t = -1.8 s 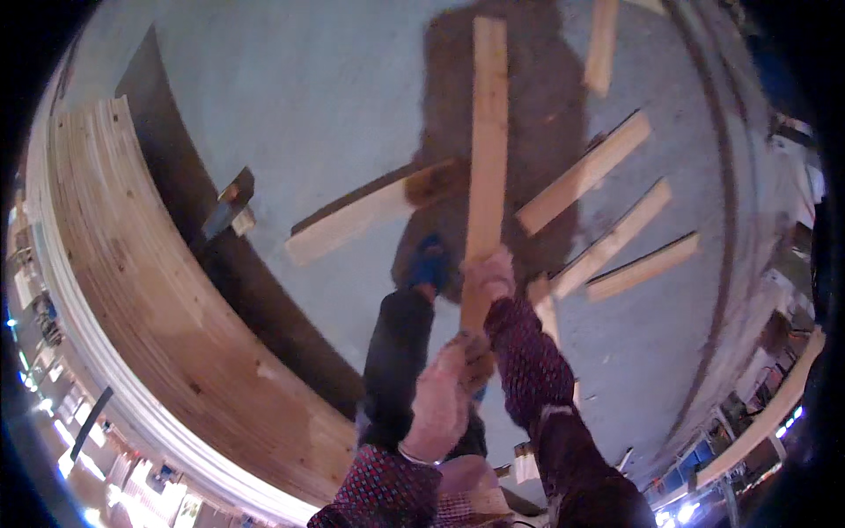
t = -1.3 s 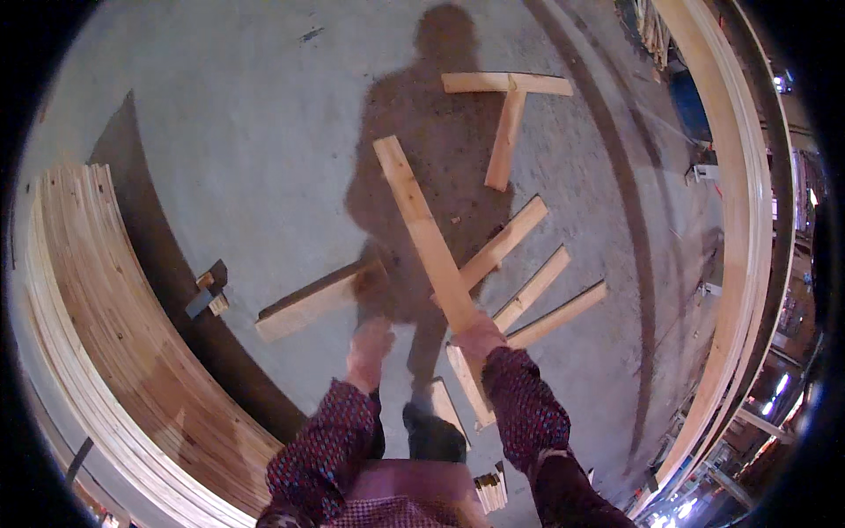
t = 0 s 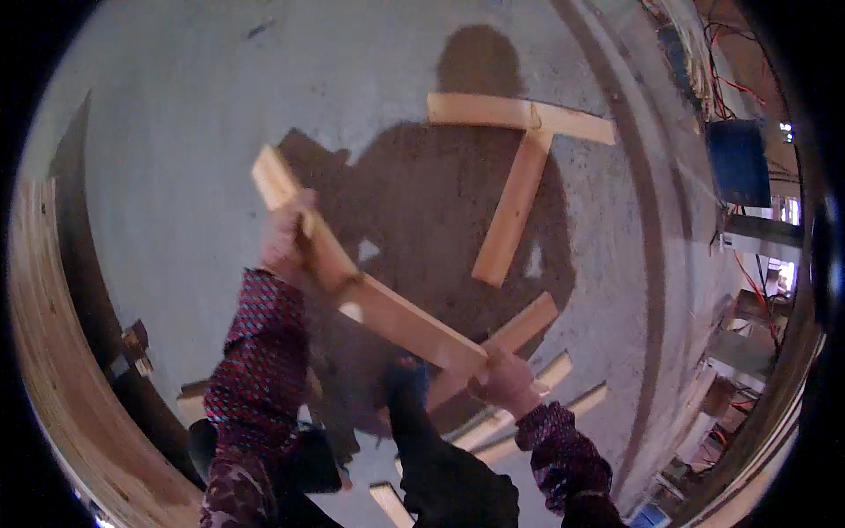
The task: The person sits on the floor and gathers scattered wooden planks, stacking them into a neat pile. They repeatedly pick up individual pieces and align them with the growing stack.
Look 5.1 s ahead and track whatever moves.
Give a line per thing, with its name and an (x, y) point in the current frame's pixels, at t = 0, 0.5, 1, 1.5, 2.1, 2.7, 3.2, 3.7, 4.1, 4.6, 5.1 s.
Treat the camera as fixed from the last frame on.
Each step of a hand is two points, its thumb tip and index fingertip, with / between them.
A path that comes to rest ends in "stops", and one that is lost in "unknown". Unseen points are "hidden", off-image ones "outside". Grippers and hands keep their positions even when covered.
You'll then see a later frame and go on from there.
bundle of wooden planks: hidden (274, 220) (297, 233) (297, 231) (305, 210) (322, 207) (341, 217) (337, 217) (336, 207) (324, 188) (471, 293)
wooden plank with dark streak: (523, 115) (523, 115) (530, 117) (524, 192) (422, 200) hidden hidden hidden hidden hidden hidden
reddish wooden plank: (514, 207) (514, 207) (514, 207) (514, 207) (464, 202) hidden hidden hidden hidden hidden hidden
wide wooden plank: (502, 343) (502, 343) (502, 343) (502, 343) (502, 343) (502, 343) (502, 343) (502, 343) (502, 343) (502, 343) (487, 357)
wooden plank with knot: (522, 400) (522, 400) (522, 400) (522, 400) (522, 400) (522, 400) (522, 400) (522, 400) (493, 403) (492, 312) (511, 357)
left hand: (305, 205)/(305, 191) (246, 211)/(270, 198) (279, 214)/(275, 213) (299, 212)/(276, 208) (321, 184)/(313, 168) (334, 212)/(321, 169) (340, 248)/(309, 195) (335, 236)/(306, 195) (334, 227)/(305, 199) (321, 216)/(290, 196) (475, 311)/(473, 263)
right hand: (472, 380)/(484, 350) (297, 265)/(301, 213) (492, 133)/(499, 110) (488, 235)/(524, 199) (380, 228)/(423, 227) (314, 245)/(317, 245) (348, 278)/(358, 270) (417, 374)/(434, 359) (467, 411)/(486, 416) (452, 336)/(475, 345) (504, 363)/(508, 347)

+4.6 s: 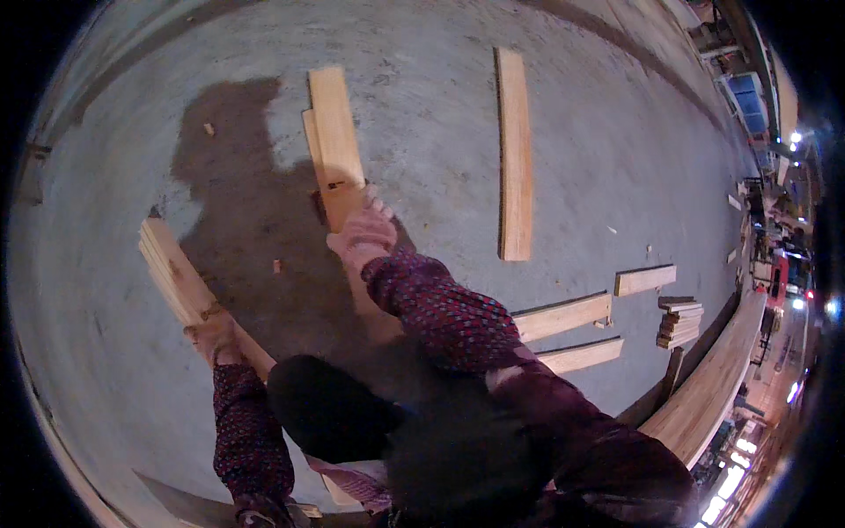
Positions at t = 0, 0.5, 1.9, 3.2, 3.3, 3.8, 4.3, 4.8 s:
bundle of wooden planks: (195, 301) (282, 201) (363, 162) (385, 144) (385, 141) (390, 153) (392, 151) (390, 160)
wide wooden plank: (346, 244) (369, 196) hidden hidden hidden hidden hidden hidden
wooden plank with knot: (341, 172) (382, 167) hidden hidden hidden hidden hidden hidden
slim wooden plank: (515, 154) (515, 154) (571, 353) (643, 318) (635, 283) (429, 148) (431, 152) hidden
pale wooden plank: (578, 355) (578, 355) (584, 360) (636, 326) (626, 296) (418, 141) (417, 131) hidden
thick wooden plank: (561, 317) (561, 317) (561, 317) (561, 317) (561, 317) (561, 317) (552, 323) (613, 214)
left hand: (213, 310)/(198, 328) (297, 201)/(257, 193) (378, 188)/(316, 155) (398, 188)/(345, 158) (399, 190)/(345, 160) (411, 208)/(348, 160) (410, 216)/(352, 154) (400, 214)/(357, 155)
right hand: (354, 220)/(373, 198) (358, 182)/(364, 167) (545, 345)/(541, 358) (593, 326)/(592, 327) (585, 306)/(588, 305) (397, 257)/(412, 232) (521, 335)/(527, 320) (576, 224)/(586, 218)

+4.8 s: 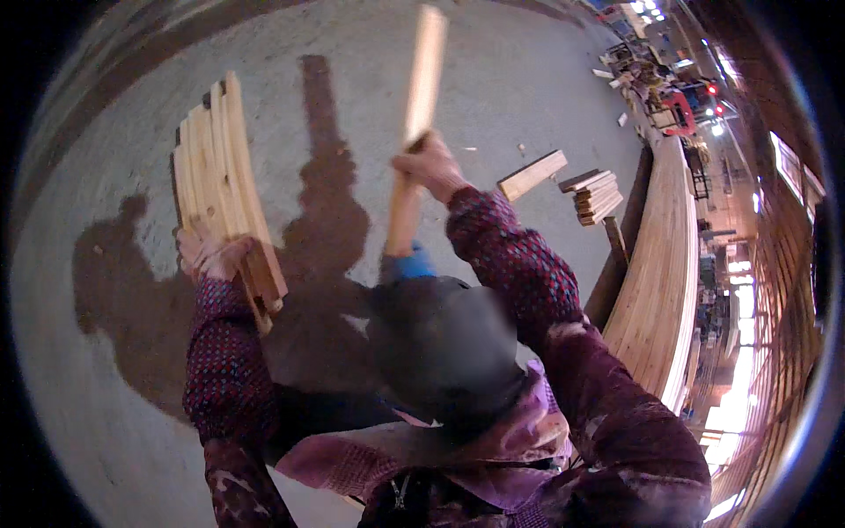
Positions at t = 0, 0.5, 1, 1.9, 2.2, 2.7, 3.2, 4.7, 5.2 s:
bundle of wooden planks: (222, 205) (206, 207) (322, 188) (464, 149) (461, 146) (464, 153) (472, 159) (466, 137) (466, 137)
thick wooden plank: (416, 132) (235, 185) (339, 165) (481, 156) (481, 156) (470, 161) (480, 171) (494, 169) (512, 166)
short wooden plank: (532, 174) (532, 174) (532, 174) (524, 180) (518, 157) (487, 162) (500, 168) (522, 177) (533, 179)
left hand: (250, 243)/(198, 216) (194, 244)/(165, 239) (297, 221)/(272, 227) (443, 156)/(418, 150) (437, 152)/(411, 144) (423, 143)/(404, 148) (434, 117)/(413, 103) (495, 173)/(481, 169) (510, 167)/(500, 158)
right hand: (395, 162)/(408, 152) (226, 242)/(238, 221) (335, 222)/(343, 201) (515, 173)/(534, 181) (502, 161)/(513, 162) (469, 157)/(465, 153) (485, 167)/(477, 165) (511, 182)/(492, 182) (519, 195)/(514, 195)

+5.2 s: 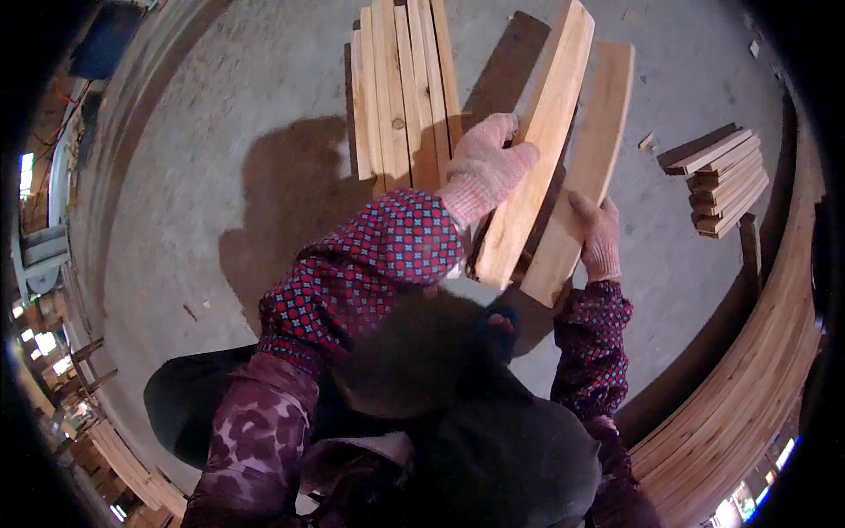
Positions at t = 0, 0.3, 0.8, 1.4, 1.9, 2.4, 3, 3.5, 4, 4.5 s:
bundle of wooden planks: (403, 119) (403, 119) (403, 119) (413, 128) (427, 145) (404, 134) (367, 126) stops
thick wooden plank: (536, 145) (539, 127) (532, 128) (588, 171) (476, 144) (337, 205) (427, 221) (427, 169) (393, 261) (390, 251)
short wooden plank: (584, 172) (611, 174) (578, 4) stops
finger-jointed wooden plank: hidden hidden hidden hidden hidden hidden (553, 161) (553, 161) (553, 161) (357, 212)
left hand: (529, 149)/(517, 126) (534, 149)/(526, 138) (381, 78)/(374, 53) (370, 109)/(345, 101) (398, 120)/(388, 121) (366, 97)/(351, 98) (385, 221)/(381, 182) (329, 283)/(318, 211) (344, 292)/(362, 240) (380, 248)/(383, 230)
right hand: (571, 192)/(570, 187) (597, 190)/(629, 185) (517, 204)/(553, 168) (583, 123)/(617, 122) (461, 128)/(470, 123) (287, 236)/(289, 231) (325, 262)/(329, 243) (332, 252)/(337, 236) (394, 274)/(384, 239) (431, 216)/(413, 174)

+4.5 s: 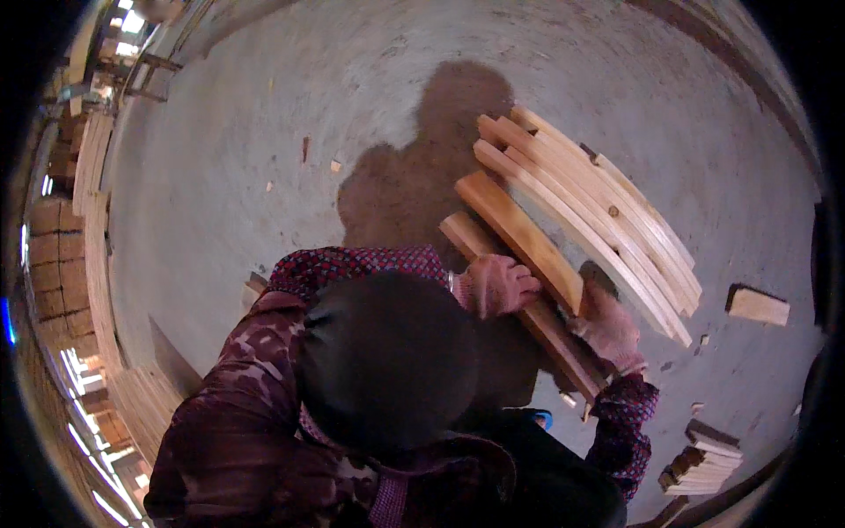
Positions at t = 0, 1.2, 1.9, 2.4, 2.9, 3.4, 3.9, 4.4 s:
stack of wooden planks: hidden (512, 295) (533, 307) (531, 297) stops
wooden plank: hidden (553, 255) (562, 274) hidden hidden hidden hidden hidden
wooden plank: hidden hidden hidden hidden (578, 256) (549, 277) hidden hidden
left hand: (522, 298)/(537, 290) (513, 302)/(518, 297) (518, 285)/(548, 267) (521, 294)/(541, 278) (529, 292)/(548, 275) (540, 285)/(564, 264) (543, 288)/(562, 270) (541, 285)/(554, 271)
right hand: (575, 321)/(592, 281) (562, 281)/(583, 247) (573, 285)/(588, 258) (589, 295)/(601, 275) (580, 292)/(590, 259) (579, 315)/(576, 292) (587, 274)/(593, 247) (591, 266)/(606, 234)

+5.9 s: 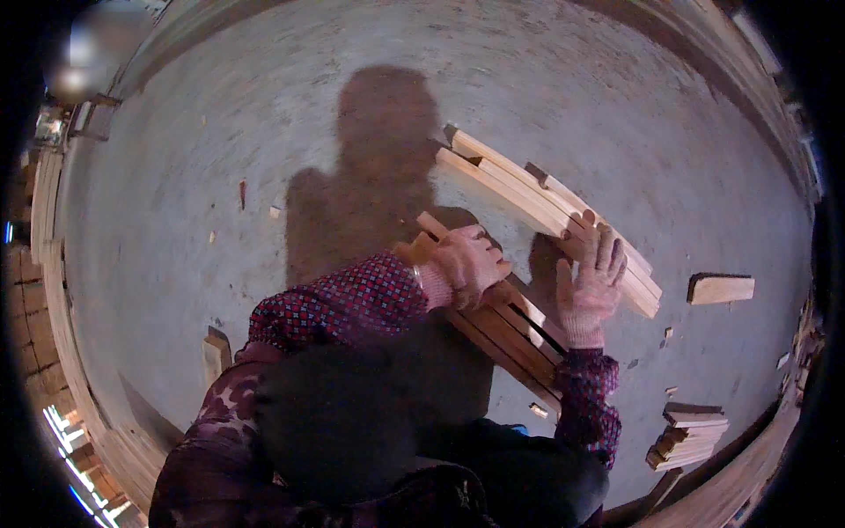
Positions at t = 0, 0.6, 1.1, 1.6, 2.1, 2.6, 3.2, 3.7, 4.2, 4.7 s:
stack of wooden planks: (495, 310) (493, 317) (509, 313) (497, 311) (502, 310) (516, 328) (503, 313) (500, 320) stops
wooden plank: (535, 211) (532, 246) (514, 286) hidden hidden hidden hidden hidden hidden hidden
wooden plank with small knots: hidden hidden hidden (554, 247) (551, 251) (595, 152) (514, 271) stops
long smooth wooden plank: hidden hidden hidden (559, 211) (559, 211) (559, 211) (551, 204) (554, 218) (540, 229) (543, 230)
left hand: (501, 291)/(498, 267) (508, 298)/(494, 273) (512, 283)/(510, 242) (510, 287)/(502, 245) (512, 286)/(501, 248) (493, 283)/(496, 231) (502, 279)/(499, 249) (504, 274)/(494, 248) (500, 267)/(496, 242) (496, 266)/(494, 239)
right hand: (567, 264)/(592, 229) (550, 279)/(561, 247) (565, 320)/(561, 298) (566, 280)/(580, 245) (576, 262)/(582, 244) (556, 274)/(606, 230) (616, 288)/(633, 276) (637, 302)/(636, 298) (636, 312)/(624, 310) (633, 307)/(621, 304)

